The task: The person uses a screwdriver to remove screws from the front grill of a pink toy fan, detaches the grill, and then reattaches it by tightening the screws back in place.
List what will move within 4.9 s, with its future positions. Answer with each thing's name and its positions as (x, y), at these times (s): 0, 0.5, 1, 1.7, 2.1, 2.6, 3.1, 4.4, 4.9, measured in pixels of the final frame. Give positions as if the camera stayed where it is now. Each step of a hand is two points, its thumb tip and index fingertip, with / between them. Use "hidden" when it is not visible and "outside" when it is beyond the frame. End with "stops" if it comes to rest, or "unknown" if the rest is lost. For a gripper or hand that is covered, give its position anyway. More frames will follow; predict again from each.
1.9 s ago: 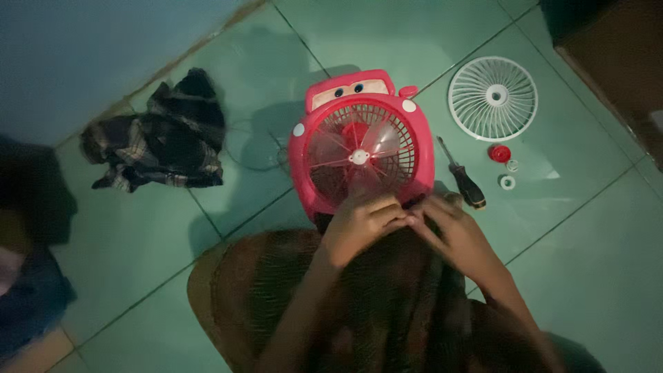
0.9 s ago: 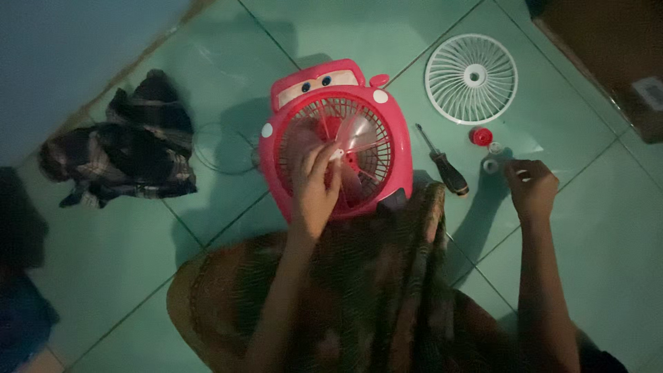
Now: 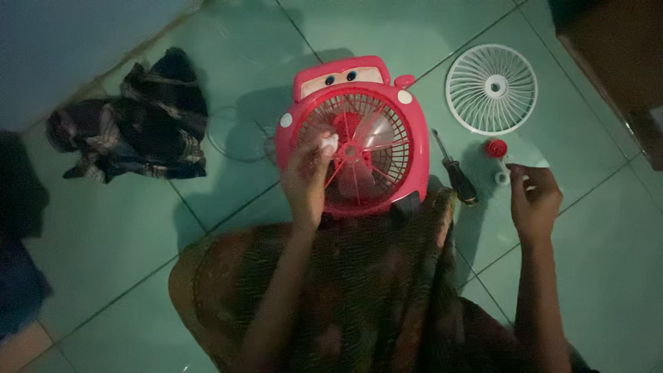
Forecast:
pink car-shaped toy fan: (352, 141) (352, 141) (352, 141) (352, 141) (352, 141) (352, 141) (352, 143) (356, 122) (362, 122)
small white hub cap: (329, 143) (411, 194) (417, 190) (524, 185) (520, 191) (517, 189) stops
left hand: (330, 151)/(326, 135) (399, 200)/(400, 194) (404, 196)/(401, 193) (304, 157)/(280, 132) (303, 152)/(278, 127) (300, 154)/(280, 127) (302, 156)/(283, 132) (298, 149)/(269, 123) (304, 152)/(273, 127)
right hand: (516, 168)/(512, 166) (411, 206)/(407, 186) (416, 203)/(417, 179) (516, 187)/(522, 181) (515, 190)/(519, 185) (519, 188)/(542, 178) (427, 145)/(444, 131) (398, 138)/(412, 118) (400, 140)/(418, 119)

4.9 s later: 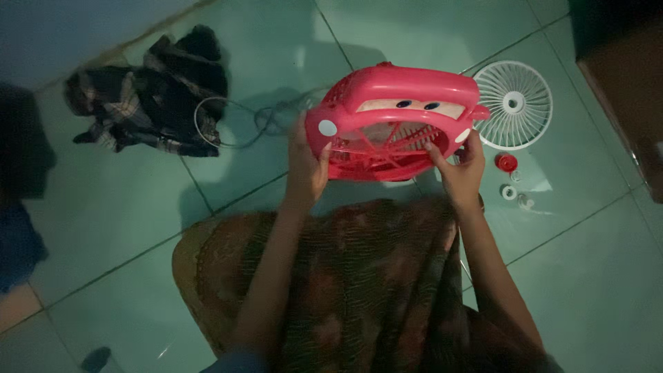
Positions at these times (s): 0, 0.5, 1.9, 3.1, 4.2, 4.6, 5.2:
pink car-shaped toy fan: (392, 122) (367, 137) (353, 114) (405, 140) (411, 136) (408, 135) (405, 136)
black and yellow screwdriver: hidden hidden hidden (505, 151) (451, 153) (433, 142) (415, 141)
left hand: (330, 144)/(304, 114) (306, 131)/(279, 103) (301, 140)/(305, 141) (366, 80)/(362, 106) (382, 75)/(386, 98) (378, 74)/(385, 97) (377, 77)/(380, 98)
right hand: (428, 145)/(449, 126) (404, 193)/(431, 161) (471, 197)/(490, 187) (480, 159)/(522, 143) (430, 168)/(456, 143) (410, 157)/(438, 131) (398, 149)/(419, 130)

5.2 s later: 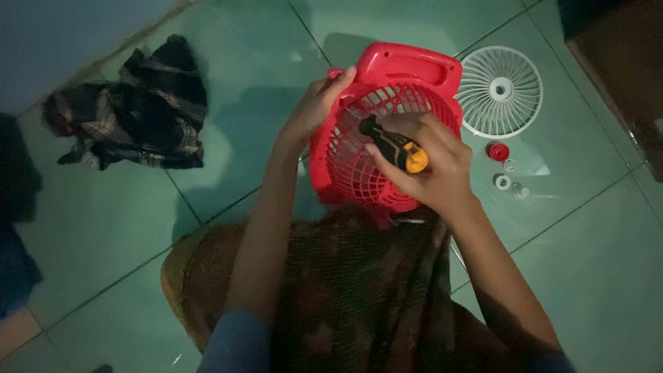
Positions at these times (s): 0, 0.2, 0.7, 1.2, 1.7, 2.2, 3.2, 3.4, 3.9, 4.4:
pink car-shaped toy fan: (384, 132) (383, 131) (382, 131) (384, 129) (380, 128) (369, 132) (366, 136) (368, 137) (370, 129) (366, 148)
black and yellow screwdriver: (383, 139) (383, 139) (382, 136) (365, 139) (364, 106) (344, 108) (331, 108) (340, 107) (328, 107) (319, 106)
left hand: (349, 74)/(357, 96) (345, 73)/(356, 93) (343, 74)/(353, 90) (344, 72)/(354, 92) (322, 74)/(336, 76) (308, 81)/(324, 84) (302, 97)/(319, 95) (302, 89)/(326, 93) (314, 98)/(320, 92) (312, 150)/(311, 128)
right hand: (372, 147)/(389, 126) (370, 149)/(390, 128) (371, 144)/(390, 123) (352, 145)/(364, 121) (344, 115)/(368, 87) (344, 121)/(331, 98) (327, 127)/(326, 71) (345, 104)/(357, 77) (330, 96)/(342, 64) (310, 91)/(331, 87)

